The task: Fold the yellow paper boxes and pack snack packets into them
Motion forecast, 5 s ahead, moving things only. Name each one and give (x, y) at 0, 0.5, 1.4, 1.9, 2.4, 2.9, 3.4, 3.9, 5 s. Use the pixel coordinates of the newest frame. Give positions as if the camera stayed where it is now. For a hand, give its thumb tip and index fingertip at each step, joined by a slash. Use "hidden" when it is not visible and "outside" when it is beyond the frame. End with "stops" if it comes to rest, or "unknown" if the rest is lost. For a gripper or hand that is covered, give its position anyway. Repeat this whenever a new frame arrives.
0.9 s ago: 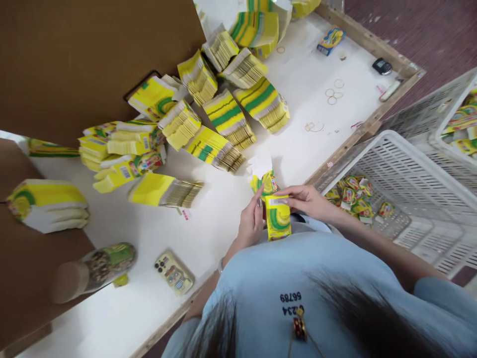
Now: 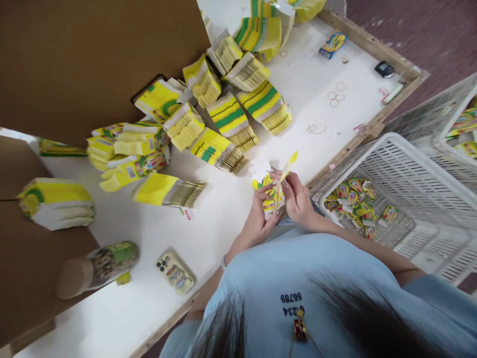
yellow paper box: (277, 189) (271, 199) (276, 221) (277, 221) hidden hidden hidden hidden hidden
yellow paper box: (262, 183) (262, 183) (262, 183) (262, 183) (265, 186) (276, 191) (270, 197) (276, 214) (275, 220)
left hand: (279, 214)/(277, 197) (266, 206)/(269, 190) (262, 208)/(272, 196) (263, 208)/(265, 190) (267, 198)/(261, 208) (278, 211)/(276, 206) (270, 207)/(269, 185) (270, 214)/(265, 192) (264, 207)/(261, 188)
right hand: (283, 183)/(273, 176) (278, 188)/(272, 190) (281, 219)/(270, 206) (280, 215)/(266, 205) (343, 174)/(344, 165) (282, 182)/(276, 170) (281, 186)/(274, 180) (284, 197)/(280, 199) (278, 216)/(266, 202)

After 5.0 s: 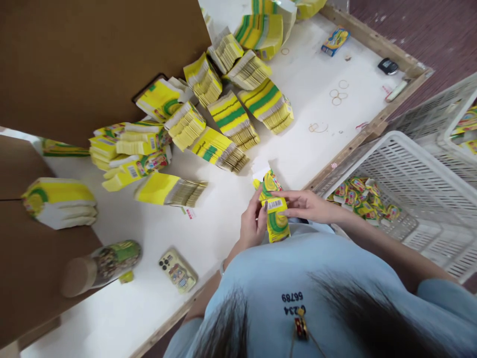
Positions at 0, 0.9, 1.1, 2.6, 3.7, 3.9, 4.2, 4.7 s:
yellow paper box: (267, 182) (265, 186) (264, 185) (285, 209) (295, 245) (296, 245) (299, 244) (351, 213)
left hand: (265, 206)/(262, 187) (263, 195)/(258, 205) (262, 197)/(255, 207) (271, 211)/(262, 193) (286, 231)/(286, 213) (287, 230)/(286, 212) (289, 229)/(290, 211) (269, 195)/(259, 198)
right hand: (279, 215)/(267, 201) (284, 180)/(283, 179) (282, 180)/(280, 179) (285, 197)/(284, 184) (295, 237)/(287, 221) (296, 237)/(288, 219) (301, 235)/(291, 218) (352, 192)/(351, 183)

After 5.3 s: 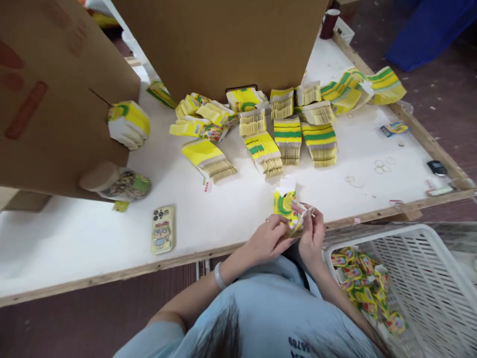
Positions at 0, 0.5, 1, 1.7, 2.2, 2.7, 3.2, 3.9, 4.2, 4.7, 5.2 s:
yellow paper box: (297, 218) (293, 219) (289, 238) (282, 256) (287, 256) (288, 258) hidden hidden hidden hidden hidden
yellow paper box: (284, 201) (284, 201) (284, 201) (284, 201) (284, 201) (284, 201) (287, 205) (300, 221) (295, 225) (291, 251) (291, 252)
left hand: (294, 243)/(294, 234) (294, 234)/(302, 215) (285, 230)/(282, 209) (278, 239)/(287, 229) (283, 242)/(290, 226) (281, 232)/(288, 220) (279, 213)/(273, 222) (297, 240)/(305, 217) (293, 231)/(301, 226) (290, 249)/(293, 235) (287, 241)/(296, 231)

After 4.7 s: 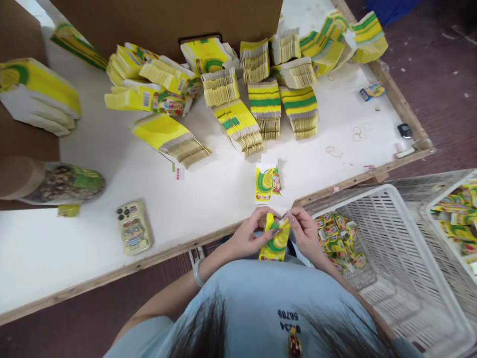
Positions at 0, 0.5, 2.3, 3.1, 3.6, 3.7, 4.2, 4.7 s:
yellow paper box: (268, 181) (268, 181) (284, 211) (276, 232) (279, 239) (278, 239) (278, 238) hidden
left hand: (274, 230)/(276, 215) (270, 223)/(280, 210) (283, 225)/(289, 208) (274, 231)/(276, 207) (272, 226)/(281, 208) (272, 224)/(283, 213) (271, 224)/(282, 208) (266, 189)/(254, 195)
right hand: (286, 217)/(284, 220) (279, 239)/(275, 218) (295, 205)/(286, 197) (287, 218)/(286, 212) unknown

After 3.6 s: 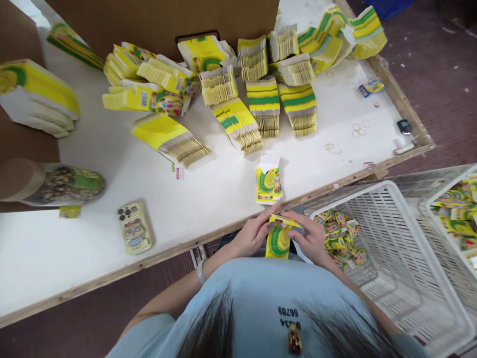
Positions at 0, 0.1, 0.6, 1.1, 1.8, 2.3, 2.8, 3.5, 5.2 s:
yellow paper box: (268, 183) (268, 183) (268, 183) (267, 183) (283, 206) (278, 216) (277, 236) (278, 235) hidden
yellow paper box: hidden hidden hidden hidden (268, 181) (268, 181) (268, 181) (268, 181) (283, 206)
left hand: (272, 224)/(280, 206) (272, 222)/(283, 211) (271, 222)/(282, 206) (265, 187)/(254, 193) (283, 226)/(290, 198) (273, 218)/(272, 193) (267, 220)/(274, 199) (273, 220)/(280, 204) (280, 222)/(289, 202)

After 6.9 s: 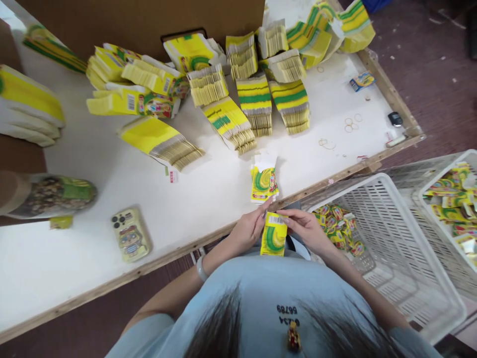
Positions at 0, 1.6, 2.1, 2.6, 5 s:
yellow paper box: (264, 181) (275, 207) (273, 227) (271, 236) hidden
yellow paper box: hidden (261, 181) (261, 181) (261, 181) (278, 219)
left hand: (265, 212)/(271, 197) (274, 214)/(280, 201) (266, 221)/(263, 196) (263, 222)/(273, 204) (272, 221)/(271, 195)
right hand: (288, 218)/(280, 215) (288, 201)/(283, 195) (283, 215)/(283, 209) (277, 238)/(271, 221) (286, 209)/(293, 200)

